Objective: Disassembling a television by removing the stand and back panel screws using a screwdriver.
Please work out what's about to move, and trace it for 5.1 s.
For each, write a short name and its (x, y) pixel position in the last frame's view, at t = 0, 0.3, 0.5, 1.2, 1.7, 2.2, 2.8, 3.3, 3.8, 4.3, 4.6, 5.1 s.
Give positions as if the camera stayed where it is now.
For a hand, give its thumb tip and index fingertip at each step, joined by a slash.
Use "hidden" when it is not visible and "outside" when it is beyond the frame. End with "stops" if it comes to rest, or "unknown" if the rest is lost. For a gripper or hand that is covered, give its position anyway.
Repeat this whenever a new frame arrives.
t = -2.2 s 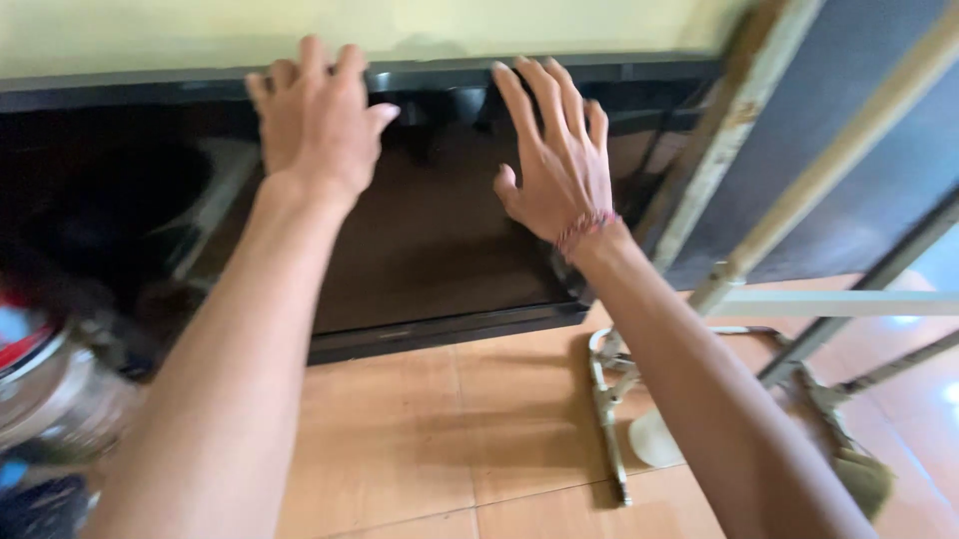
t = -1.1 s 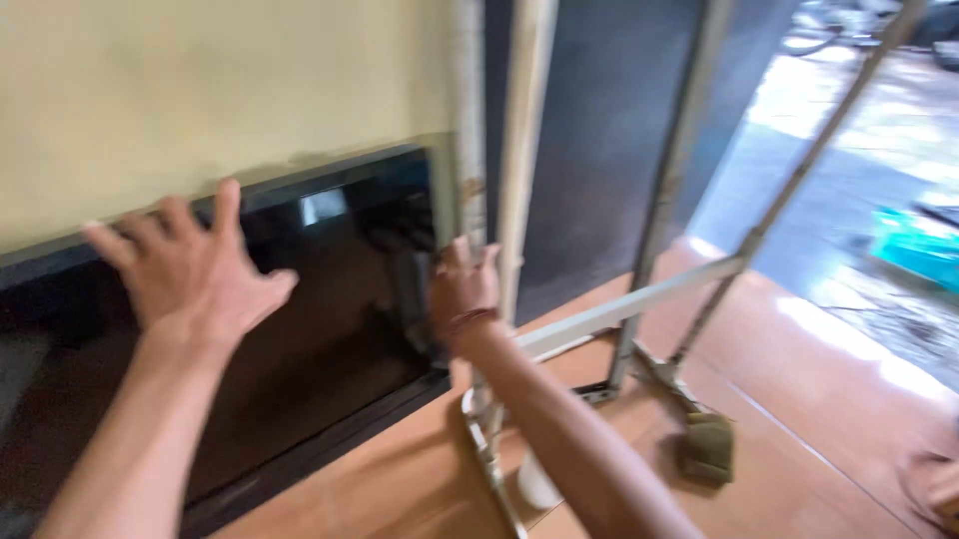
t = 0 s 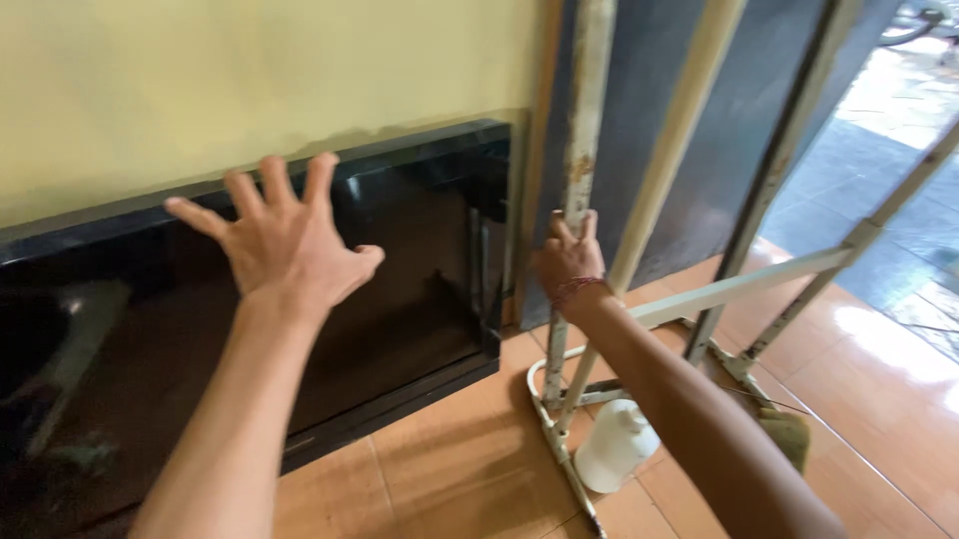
black flat-screen television: (202, 337) (203, 337) (208, 346) (236, 346) (229, 341) (229, 349) (173, 414) (164, 482) outside outside outside outside
rusty white metal frame: (580, 172) (588, 166) (598, 174) (649, 163) (647, 172) (638, 279) stops
left hand: (383, 259)/(324, 161) (375, 238)/(325, 158) (391, 227)/(315, 168) (398, 223)/(314, 165) (402, 228)/(319, 174) (402, 235)/(322, 183) (415, 305)/(335, 242) (340, 392)/(322, 320) outside/(307, 534) outside outside outside
right hand: (548, 264)/(543, 261) (556, 293)/(559, 287) (568, 300)/(565, 306) (604, 307)/(602, 275) (574, 294)/(594, 289) (450, 277)/(479, 281) (419, 318)/(406, 231) (459, 389)/(443, 315) (508, 485)/(476, 445) outside outside outside

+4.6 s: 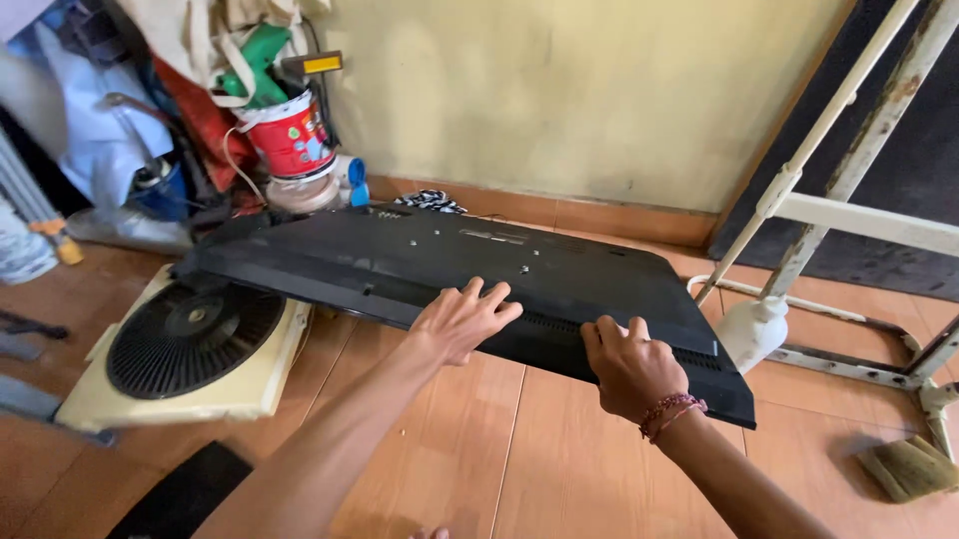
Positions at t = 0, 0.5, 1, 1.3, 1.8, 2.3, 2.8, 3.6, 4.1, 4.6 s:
black flat-screen television: (472, 281) (506, 337) (511, 381) (508, 402) (501, 426) (501, 423) (499, 429) (500, 419) (495, 405) (489, 433)
left hand: (456, 340)/(497, 312) (473, 421)/(523, 384) (497, 486)/(537, 457) (547, 487)/(555, 502) outside outside outside/(503, 526) (338, 421)/(279, 430) (314, 430)/(267, 461) (301, 485)/(260, 519)
right hand: (610, 371)/(606, 351) (648, 422)/(637, 416) (657, 500)/(637, 477) (674, 498)/(660, 515) unknown

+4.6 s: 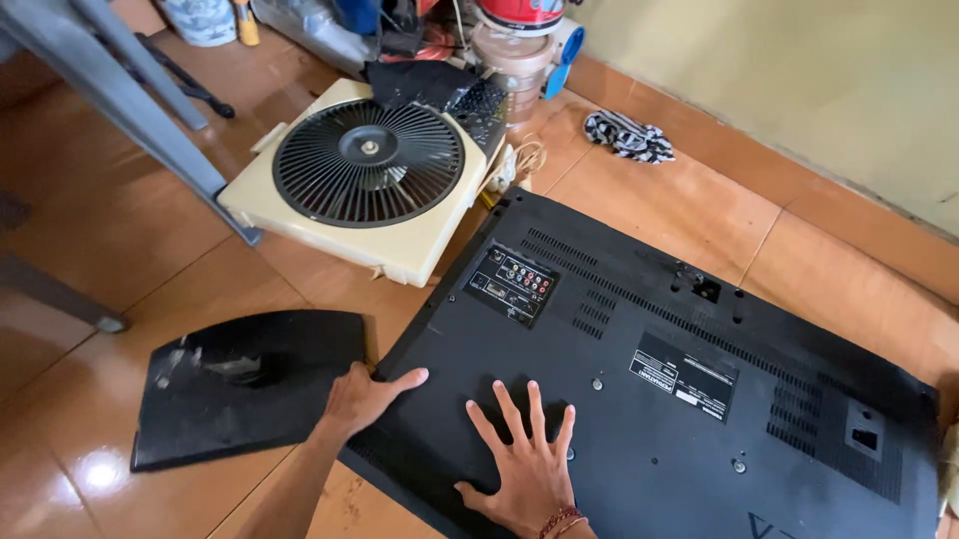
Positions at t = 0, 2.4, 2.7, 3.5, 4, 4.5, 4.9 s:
black flat-screen television: (644, 419) (606, 441) (617, 425) (633, 435) (633, 421) (646, 418) (658, 427)
left hand: (424, 372)/(367, 378) (376, 488)/(363, 465) (478, 377)/(473, 344) (480, 317)/(429, 330) (483, 310)/(431, 329) (486, 310)/(430, 327) (491, 309)/(439, 321)
right hand: (456, 490)/(468, 402) (520, 267)/(544, 277) (531, 273)/(553, 282) (526, 274)/(557, 282) (536, 277)/(566, 289) (539, 273)/(569, 282) (544, 263)/(576, 280)

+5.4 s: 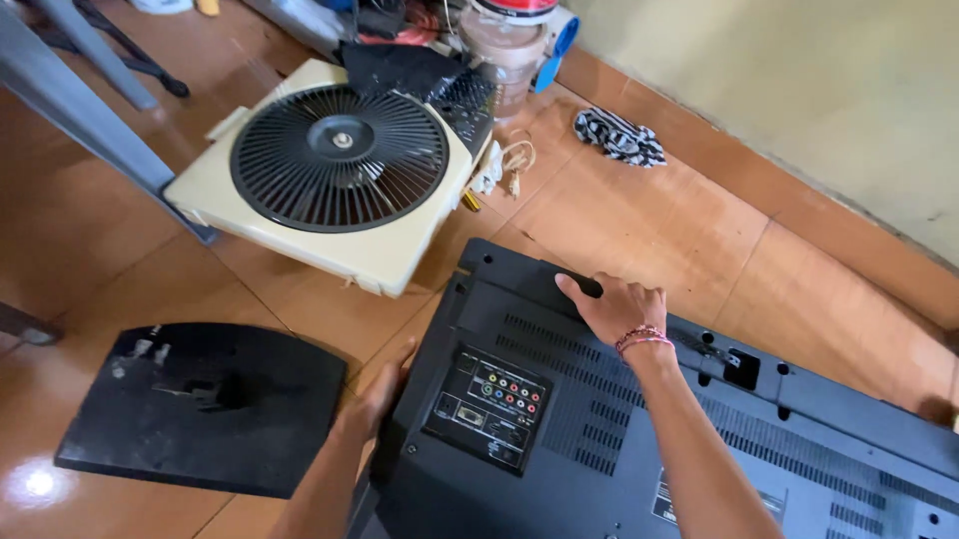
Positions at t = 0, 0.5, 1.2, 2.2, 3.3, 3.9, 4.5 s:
black flat-screen television: (659, 449) (633, 407) (628, 393) (617, 410) (654, 483) (620, 439) (575, 437)
left hand: (419, 337)/(442, 371) (439, 280)/(477, 324) (445, 275)/(474, 255) (443, 321)/(439, 291) (638, 406)/(639, 367) outside outside
right hand: (561, 278)/(589, 289) (563, 273)/(594, 286) (567, 266)/(593, 277) (555, 289)/(576, 296) (825, 514)/(870, 488) outside outside

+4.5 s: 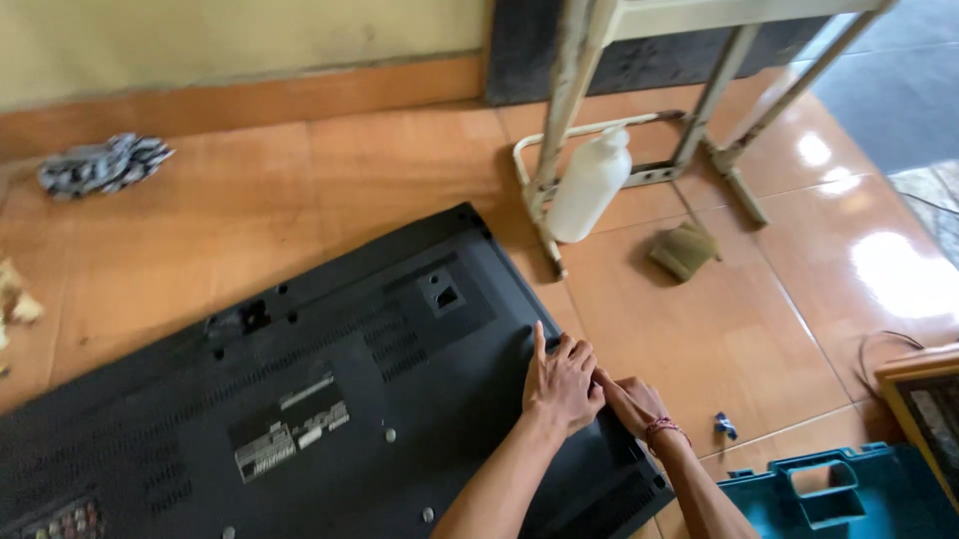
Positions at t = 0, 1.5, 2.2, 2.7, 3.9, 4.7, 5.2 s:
black flat-screen television: (322, 442) (373, 415) stops
black TV stand with metal bracket: outside outside outside outside outside (52, 312) (203, 278)
left hand: (600, 387)/(587, 362) outside outside outside outside (63, 447)/(65, 424) (201, 500)/(181, 433)
right hand: (595, 382)/(605, 403) outside outside outside outside (101, 359)/(83, 310) (200, 279)/(149, 268)

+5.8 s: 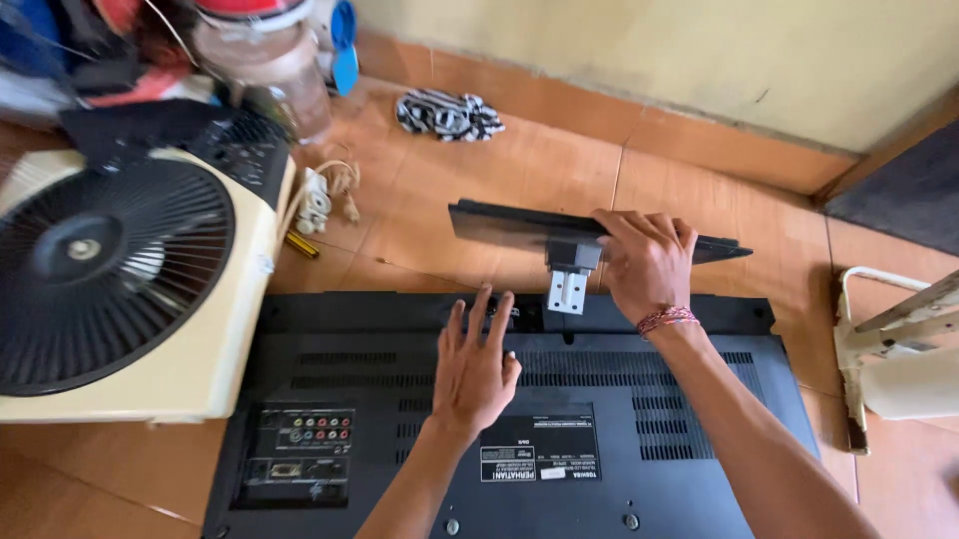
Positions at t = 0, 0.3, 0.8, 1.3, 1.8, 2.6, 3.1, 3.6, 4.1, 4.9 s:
black TV stand with metal bracket: (587, 235) (569, 216) (540, 234) (539, 230) (529, 234) (542, 210) (569, 248) (590, 264) (559, 187) (531, 246)
left hand: (508, 357)/(506, 299) (510, 355)/(501, 322) (507, 355)/(499, 315) (508, 358)/(501, 323) (511, 357)/(502, 324) (514, 360)/(503, 323) (510, 353)/(498, 324) (511, 354)/(498, 334) (512, 357)/(503, 321) (503, 352)/(505, 311)
right hand: (621, 248)/(594, 220) (606, 238)/(577, 205) (564, 237)/(540, 222) (567, 235)/(544, 222) (592, 252)/(571, 248) (598, 244)/(557, 209) (657, 215)/(623, 232) (664, 233)/(645, 227) (608, 164)/(605, 173) (519, 266)/(484, 245)

